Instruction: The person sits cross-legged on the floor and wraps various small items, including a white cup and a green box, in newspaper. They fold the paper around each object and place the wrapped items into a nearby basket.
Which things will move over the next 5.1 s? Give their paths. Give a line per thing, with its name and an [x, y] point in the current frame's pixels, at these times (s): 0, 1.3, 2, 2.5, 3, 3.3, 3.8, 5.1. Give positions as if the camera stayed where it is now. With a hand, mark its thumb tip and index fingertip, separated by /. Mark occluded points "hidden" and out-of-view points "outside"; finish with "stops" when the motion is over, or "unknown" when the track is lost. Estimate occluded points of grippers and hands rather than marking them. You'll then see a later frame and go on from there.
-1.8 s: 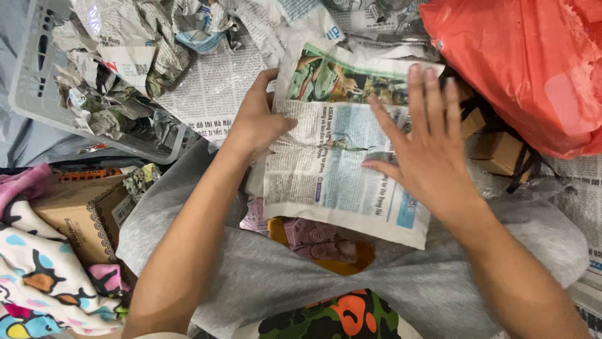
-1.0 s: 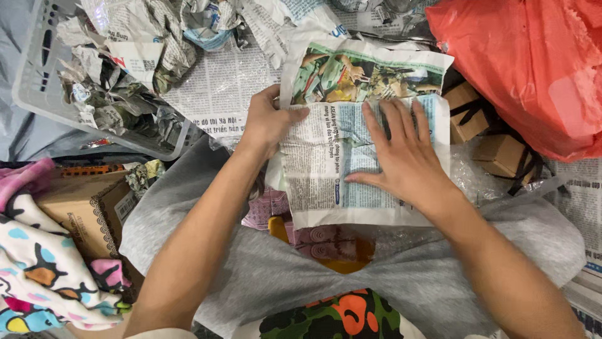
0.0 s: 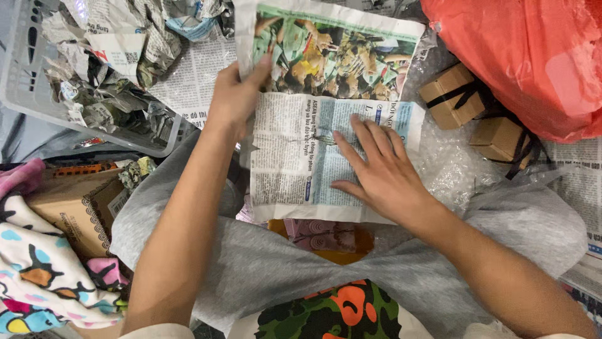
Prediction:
newspaper sheet with colour photo: [329, 113] [349, 92] [342, 102] [345, 109] [343, 116] [337, 118] [338, 120] [334, 144]
white cup with floral pattern: hidden hidden hidden [354, 87] [353, 92] [347, 105] [346, 110] [343, 124]
right hand: [333, 189]/[339, 132] [314, 167]/[329, 108] [335, 181]/[344, 110] [387, 113]/[413, 60] [414, 105]/[414, 94] [397, 113]/[423, 77] [381, 130]/[404, 89] [388, 123]/[364, 115]

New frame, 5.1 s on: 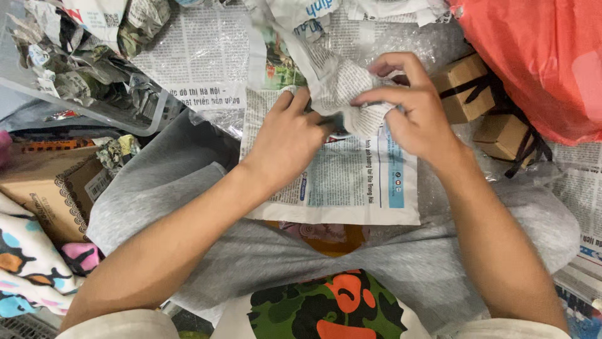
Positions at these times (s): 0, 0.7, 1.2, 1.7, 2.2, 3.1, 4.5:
newspaper sheet with colour photo: [329, 132] [324, 138] [327, 145] [324, 140] [355, 142] [356, 116] [344, 102]
white cup with floral pattern: [340, 111] [337, 118] [341, 122] [342, 125] hidden hidden hidden
left hand: [313, 136]/[320, 132] [211, 16]/[201, 10] [310, 115]/[277, 69] [322, 104]/[301, 46] [330, 132]/[337, 116] [335, 151]/[337, 128] [332, 92]/[327, 60]
right hand: [388, 112]/[363, 102] [351, 118]/[351, 102] [354, 121]/[352, 93] [356, 124]/[350, 102] [368, 110]/[376, 66] [367, 123]/[368, 110] [326, 143]/[342, 110]

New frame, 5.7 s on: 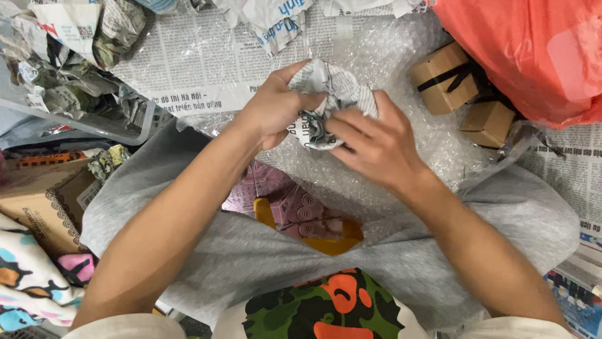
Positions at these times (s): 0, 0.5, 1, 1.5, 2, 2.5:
newspaper sheet with colour photo: [329, 104] [305, 73] [302, 75] [303, 95] [317, 101] [328, 98]
small torn newspaper scrap: [376, 7] [376, 7] outside [311, 86] [310, 117] [322, 107]
left hand: [322, 98]/[315, 61] [288, 67]/[288, 33] [286, 69]/[285, 38] [299, 53]/[317, 55] [318, 81]/[308, 63] [324, 115]/[308, 52]
right hand: [322, 142]/[328, 121] [362, 46]/[363, 29] [363, 31]/[372, 8] [328, 126]/[318, 111] [317, 146]/[317, 114] [321, 148]/[329, 106]

